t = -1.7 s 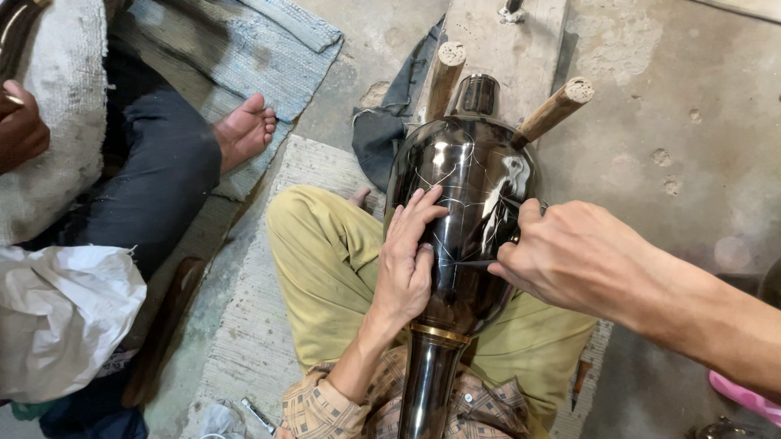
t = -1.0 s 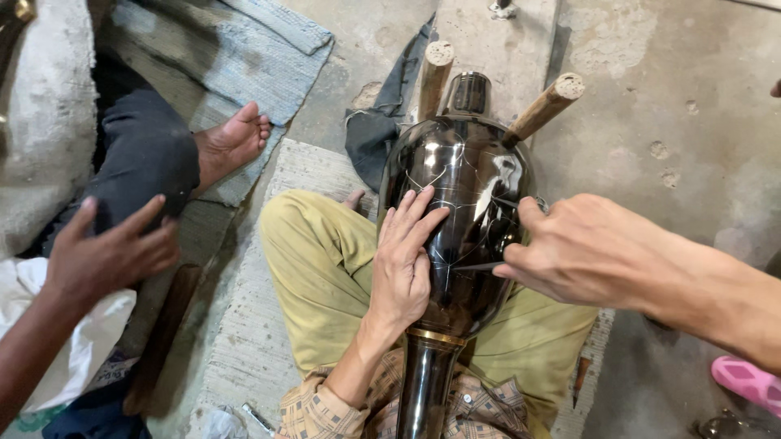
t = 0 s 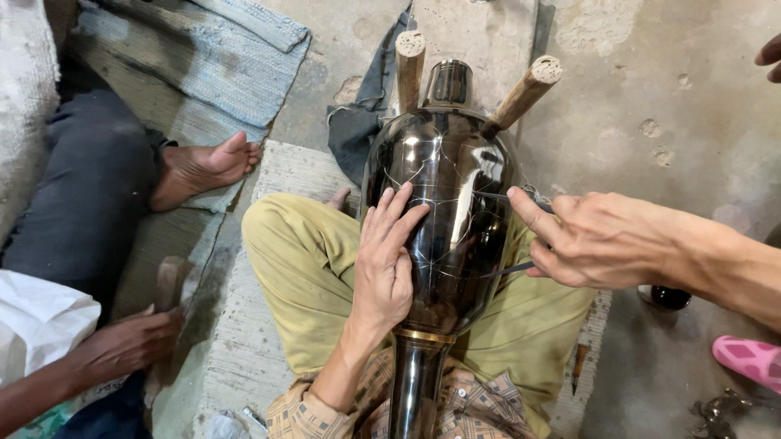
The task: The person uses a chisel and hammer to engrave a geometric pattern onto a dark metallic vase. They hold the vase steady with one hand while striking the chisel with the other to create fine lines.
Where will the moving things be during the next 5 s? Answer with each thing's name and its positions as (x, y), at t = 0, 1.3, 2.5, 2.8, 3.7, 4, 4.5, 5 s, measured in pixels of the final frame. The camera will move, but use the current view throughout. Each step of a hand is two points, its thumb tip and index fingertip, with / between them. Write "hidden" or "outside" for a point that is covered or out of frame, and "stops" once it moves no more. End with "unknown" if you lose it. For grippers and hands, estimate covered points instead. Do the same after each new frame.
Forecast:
black metal divider compass: (527, 241) hidden (519, 387) stops
small chisel with orange wooden handle: (577, 365) hidden (596, 358) (617, 335) (599, 342) (603, 344) (597, 346) (599, 349)
left hand: (397, 254)/(422, 207) (384, 289)/(363, 249) (441, 389)/(447, 362) (437, 400)/(445, 374) (442, 392)/(463, 385) (434, 400)/(466, 360) (439, 390)/(456, 372) (440, 397)/(447, 366)
right hand: (542, 273)/(557, 224) (582, 296)/(587, 311) (602, 339)/(612, 342) (643, 331)/(642, 324) (624, 334)/(623, 329) (620, 337)/(623, 339) (612, 337)/(619, 332) (611, 340)/(618, 337)

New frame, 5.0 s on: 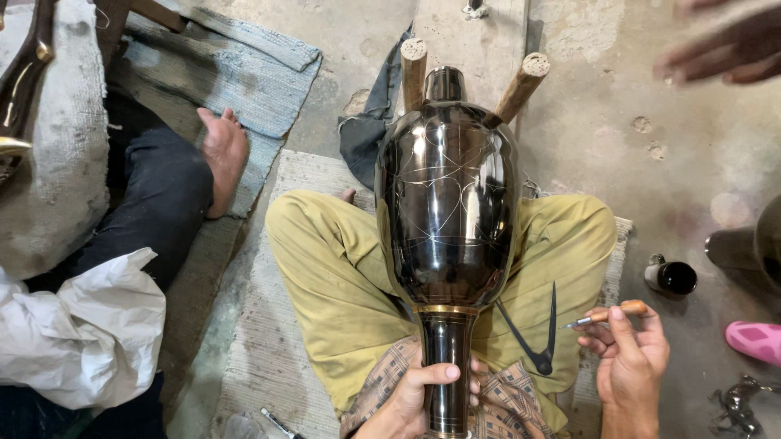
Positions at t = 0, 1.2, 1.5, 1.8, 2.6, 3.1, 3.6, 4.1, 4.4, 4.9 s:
small chisel with orange wooden handle: (605, 316) (601, 315) (601, 316) (597, 315) (542, 254) (531, 233) stops
left hand: (456, 368)/(461, 346) (437, 361)/(473, 329) (441, 359)/(475, 329) (452, 362)/(473, 340) (467, 367)/(485, 362) (468, 367)/(485, 351) (468, 364)/(484, 343) (466, 363)/(479, 344) (466, 363)/(478, 344) (468, 362)/(483, 350)
right hand: (618, 312)/(624, 309) (616, 312)/(621, 306) (617, 312)/(622, 309) (614, 309)/(620, 298) (515, 261)/(531, 234) (498, 234)/(524, 200) (495, 234)/(507, 214) (491, 228)/(499, 220) (489, 230)/(496, 231) (491, 229)/(497, 226)

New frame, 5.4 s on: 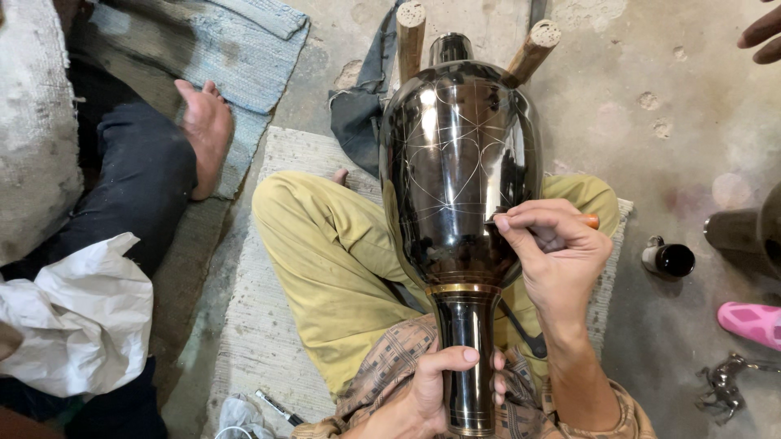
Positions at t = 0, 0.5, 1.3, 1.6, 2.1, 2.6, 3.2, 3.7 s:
small chisel with orange wooden handle: (542, 221) (541, 228) (544, 243) (545, 246) (544, 254) (542, 263) (541, 270) (578, 252)
left hand: (473, 353)/(491, 347) (473, 351)/(492, 348) (474, 354)/(487, 341) (475, 354)/(487, 339) (473, 354)/(490, 345) (474, 352)/(497, 358) (471, 354)/(497, 358) (472, 352)/(497, 368)
right hand: (502, 219)/(509, 220) (501, 227)/(510, 228) (503, 239)/(511, 245) (504, 241)/(512, 246) (504, 250)/(510, 256) (502, 260)/(509, 266) (498, 267)/(506, 274) (545, 254)/(561, 248)

